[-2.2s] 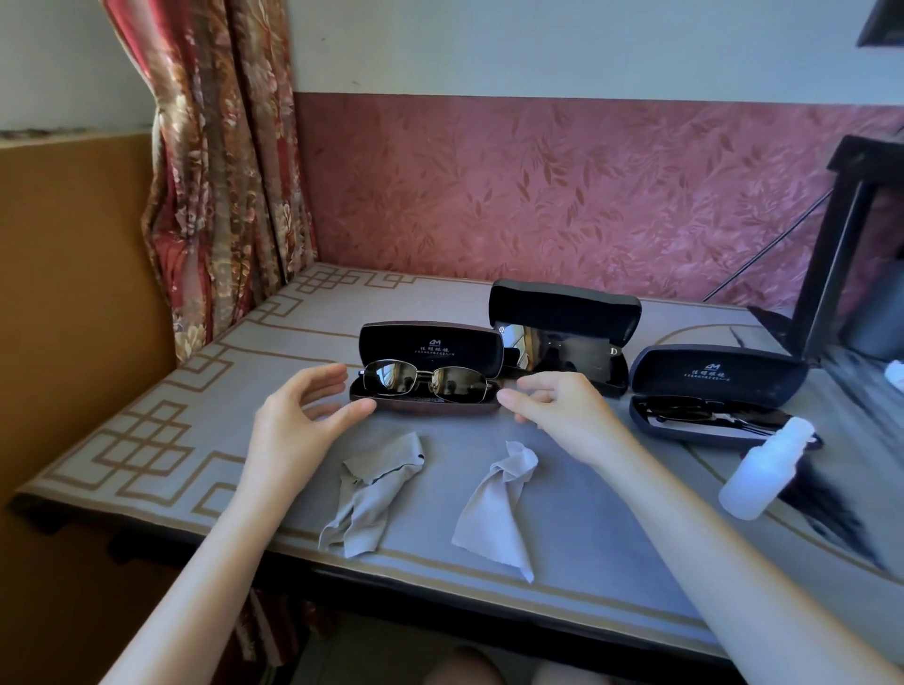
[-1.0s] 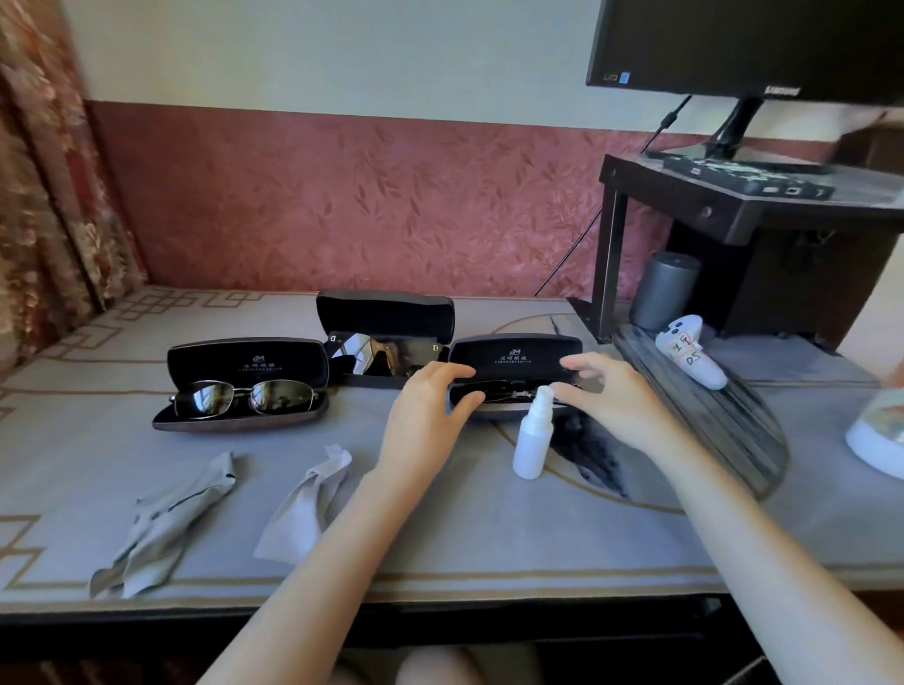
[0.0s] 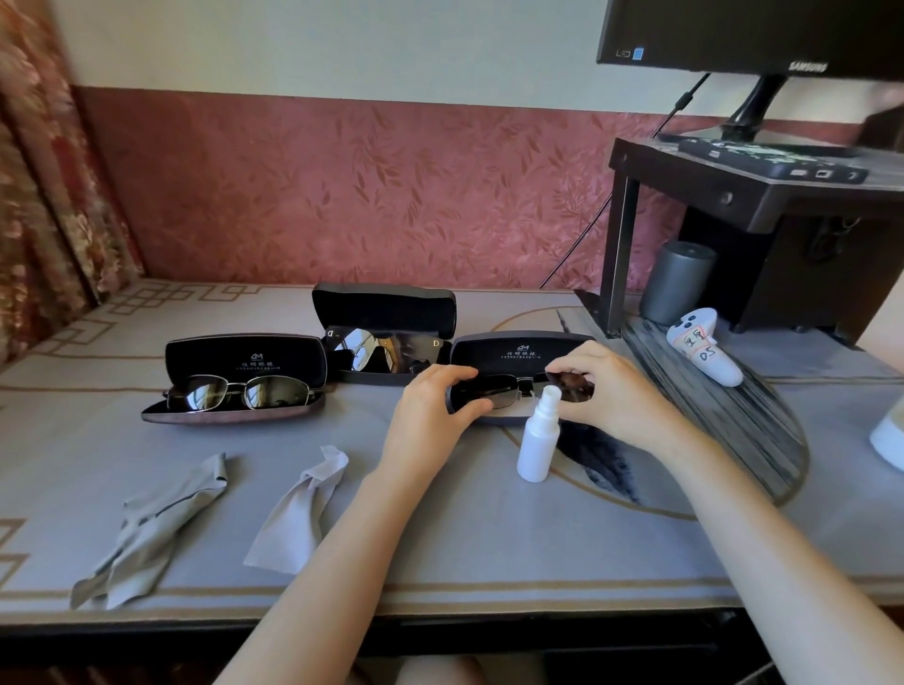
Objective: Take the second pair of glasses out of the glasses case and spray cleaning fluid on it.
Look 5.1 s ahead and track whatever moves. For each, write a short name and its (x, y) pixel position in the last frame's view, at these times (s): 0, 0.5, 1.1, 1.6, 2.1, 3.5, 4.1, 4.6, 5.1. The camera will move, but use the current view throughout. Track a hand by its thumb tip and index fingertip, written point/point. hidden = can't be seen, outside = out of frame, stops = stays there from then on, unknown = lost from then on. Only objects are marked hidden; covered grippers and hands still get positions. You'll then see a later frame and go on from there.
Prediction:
brown-tinted metal-frame sunglasses: (523, 387) (532, 362) (499, 313) (361, 315) (335, 354) (317, 378) (321, 386) (331, 391) (332, 390)
small white spray bottle: (540, 439) (540, 439) (540, 439) (540, 439) (540, 439) (515, 434) (466, 411) (483, 399) (488, 403)
left hand: (488, 398)/(477, 367) (490, 381)/(471, 337) (452, 347)/(429, 298) (321, 369)/(282, 270) (309, 406)/(277, 323) (286, 435)/(252, 350) (289, 446)/(257, 357) (301, 448)/(269, 359) (299, 447)/(267, 358)
right hand: (541, 407)/(540, 376) (553, 385)/(551, 348) (525, 340)/(523, 293) (404, 346)/(398, 287) (427, 364)/(417, 301) (490, 423)/(470, 335) (436, 413)/(416, 357) (455, 404)/(442, 337) (454, 407)/(443, 335)

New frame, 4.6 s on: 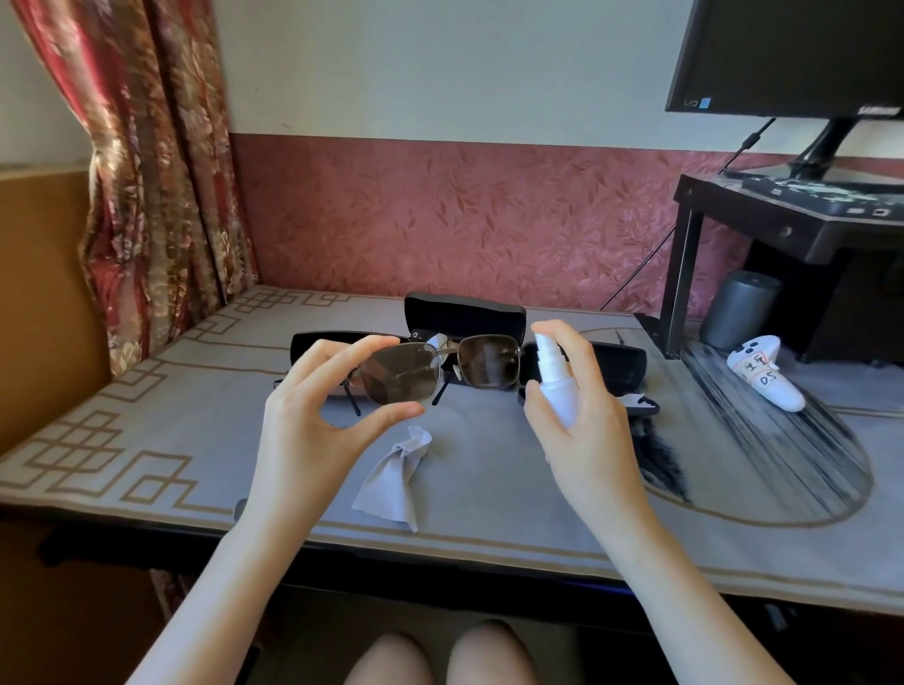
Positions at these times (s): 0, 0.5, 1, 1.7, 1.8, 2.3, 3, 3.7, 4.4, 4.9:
brown-tinted metal-frame sunglasses: (446, 366) (447, 365) (444, 369) (424, 361) (420, 362) (394, 360) (369, 351) (371, 349) (340, 349) (297, 351)
small white spray bottle: (558, 386) (562, 388) (484, 396) (599, 430) (596, 431) (575, 441) (504, 441) (534, 418) (497, 428) (497, 428)
gray-green cleaning cloth: (279, 471) (279, 471) (279, 471) (279, 471) (279, 471) (279, 471) (279, 471) (279, 471) (279, 471) (256, 490)
left hand: (422, 406)/(401, 340) (420, 405)/(400, 339) (430, 407)/(406, 341) (401, 401)/(380, 338) (396, 400)/(375, 338) (372, 395)/(347, 334) (344, 386)/(320, 327) (344, 386)/(322, 327) (313, 389)/(288, 326) (269, 387)/(242, 326)
right hand: (533, 390)/(529, 333) (533, 391)/(531, 331) (468, 401)/(452, 339) (580, 432)/(611, 366) (574, 433)/(606, 370) (551, 426)/(543, 402) (512, 433)/(515, 404) (536, 416)/(548, 400) (520, 416)/(521, 382) (278, 484)/(259, 458)

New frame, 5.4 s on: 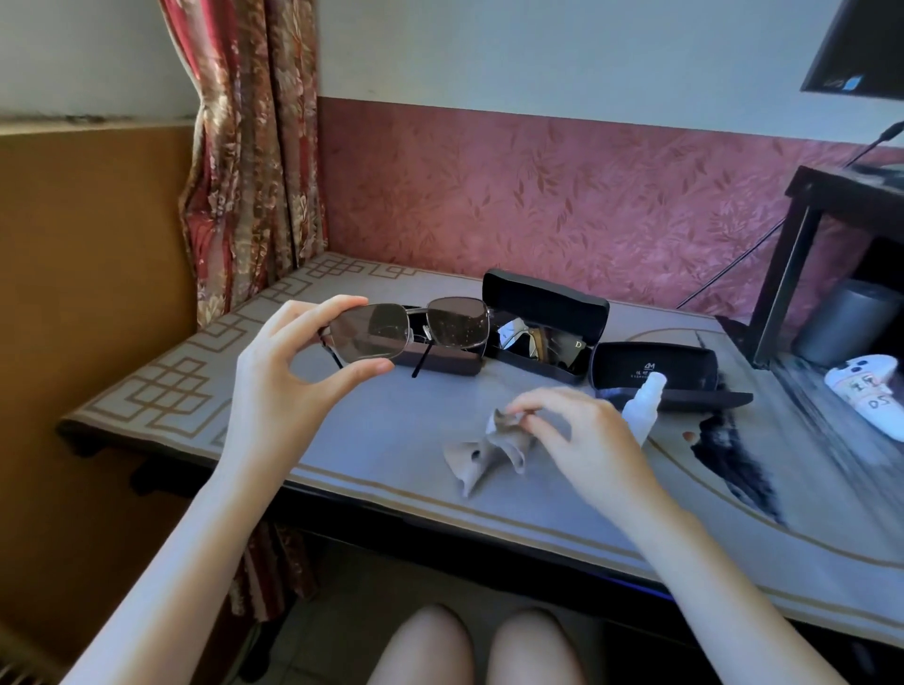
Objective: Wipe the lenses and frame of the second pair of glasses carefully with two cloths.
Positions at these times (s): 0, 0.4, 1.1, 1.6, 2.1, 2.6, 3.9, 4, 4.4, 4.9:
brown-tinted metal-frame sunglasses: (417, 326) (443, 339) (451, 337) (447, 345) (440, 352) (439, 352) (455, 363) (459, 370) (454, 362) (462, 357)
gray-green cleaning cloth: (506, 442) (520, 457) (522, 460) (547, 412) (464, 374) (489, 365) (508, 396) (513, 403) (510, 395) (524, 374)
left hand: (391, 361)/(367, 297) (417, 374)/(397, 311) (425, 373)/(403, 307) (420, 380)/(401, 314) (416, 387)/(397, 322) (419, 387)/(401, 320) (424, 399)/(405, 326) (432, 403)/(412, 332) (429, 396)/(413, 325) (425, 388)/(409, 317)
right hand: (525, 418)/(506, 416) (529, 481)/(520, 447) (495, 405)/(504, 397) (540, 339)/(533, 342) (488, 323)/(475, 327) (504, 352)/(489, 340) (512, 411)/(479, 369) (501, 424)/(486, 387) (458, 360)/(489, 380) (517, 335)/(506, 365)

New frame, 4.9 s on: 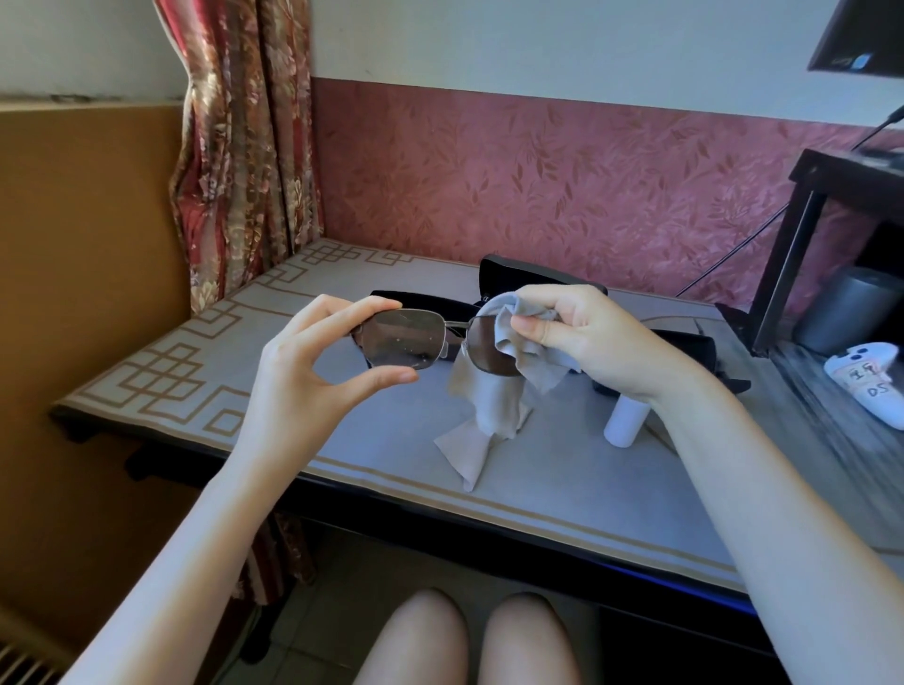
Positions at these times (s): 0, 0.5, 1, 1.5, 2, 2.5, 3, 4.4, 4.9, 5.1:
brown-tinted metal-frame sunglasses: (455, 342) (464, 351) (460, 353) (457, 352) (460, 342) (481, 348) (461, 352) (476, 354) stops
gray-green cleaning cloth: (514, 357) (510, 377) (497, 330) (451, 367) (446, 351) (438, 358) (408, 353) (418, 363) (431, 381) (429, 379)
left hand: (417, 373)/(401, 301) (429, 385)/(414, 314) (436, 387)/(416, 313) (431, 386)/(415, 315) (431, 372)/(406, 301) (458, 365)/(468, 333) (397, 323)/(432, 322) (430, 349)/(431, 337) (463, 374)/(450, 353) (447, 339)/(449, 348)
right hand: (511, 320)/(500, 350) (495, 393)/(484, 353) (479, 302)/(466, 325) (434, 340)/(425, 304) (490, 378)/(479, 320) (482, 383)/(474, 326) (489, 389)/(484, 328) (502, 391)/(500, 330) stops

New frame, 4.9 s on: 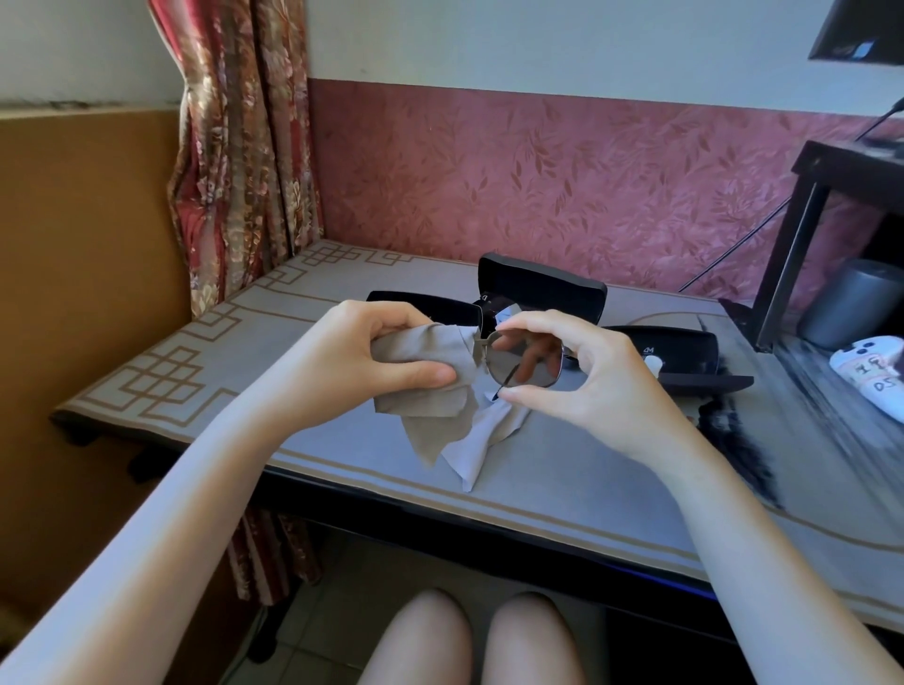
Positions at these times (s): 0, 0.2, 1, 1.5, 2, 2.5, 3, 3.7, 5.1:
brown-tinted metal-frame sunglasses: (482, 354) (479, 355) (484, 346) (484, 347) (489, 352) (480, 349) (484, 356) (479, 347) (445, 347)
gray-green cleaning cloth: (427, 381) (424, 380) (434, 364) (421, 354) (436, 378) (422, 353) (404, 371) (389, 313) (411, 415)
left hand: (458, 374)/(446, 353) (442, 339)/(445, 348) (457, 308)/(411, 348) (430, 342)/(442, 324) (483, 367)/(445, 362) (435, 313)/(412, 349) (419, 368)/(440, 327) (386, 283)/(380, 323) (422, 387)/(407, 310)
right hand: (501, 394)/(495, 334) (498, 394)/(492, 333) (501, 385)/(495, 321) (510, 386)/(505, 323) (505, 394)/(499, 332) (503, 389)/(500, 324) (506, 390)/(502, 323) (507, 389)/(504, 327) (473, 385)/(468, 325)

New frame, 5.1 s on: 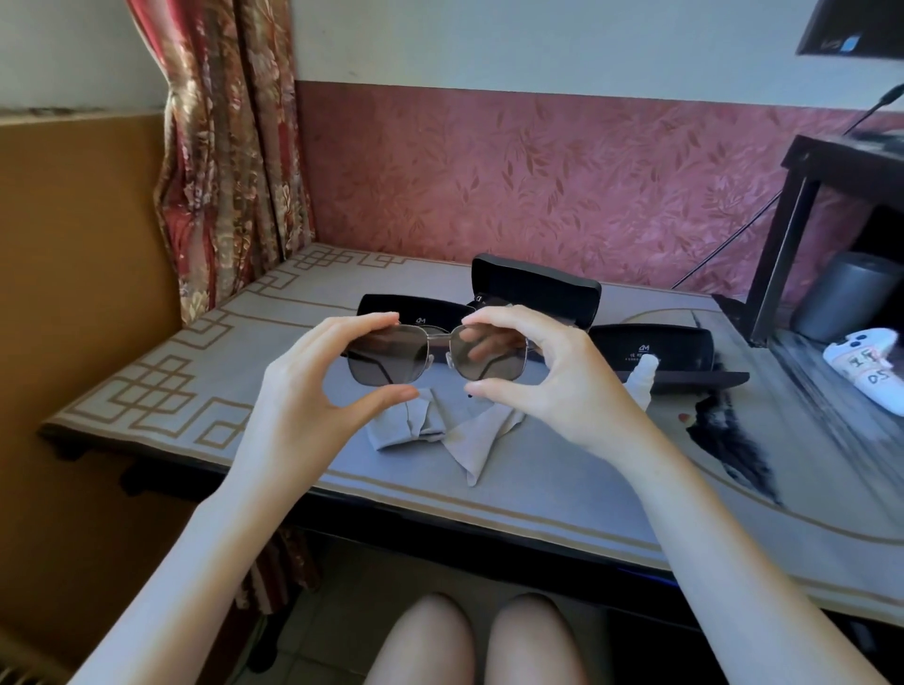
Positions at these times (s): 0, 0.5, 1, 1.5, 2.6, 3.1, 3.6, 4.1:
brown-tinted metal-frame sunglasses: (439, 352) (397, 339) (393, 342) (405, 350) (413, 354) (421, 357) (428, 362) (435, 365)
pale lilac cleaning cloth: (479, 439) (479, 439) (478, 442) (510, 383) (450, 351) (454, 357) (463, 369) (468, 366)
left hand: (417, 393)/(400, 315) (378, 381)/(362, 310) (373, 385)/(355, 314) (386, 393)/(368, 322) (402, 391)/(386, 321) (410, 393)/(394, 323) (421, 403)/(406, 332) (428, 404)/(415, 338)
right hand: (468, 389)/(462, 328) (519, 371)/(505, 350) (480, 442)/(479, 443) (519, 343)/(514, 341) (449, 379)/(453, 319) (448, 361)/(459, 339) (456, 343)/(449, 342) (470, 356)/(451, 351)

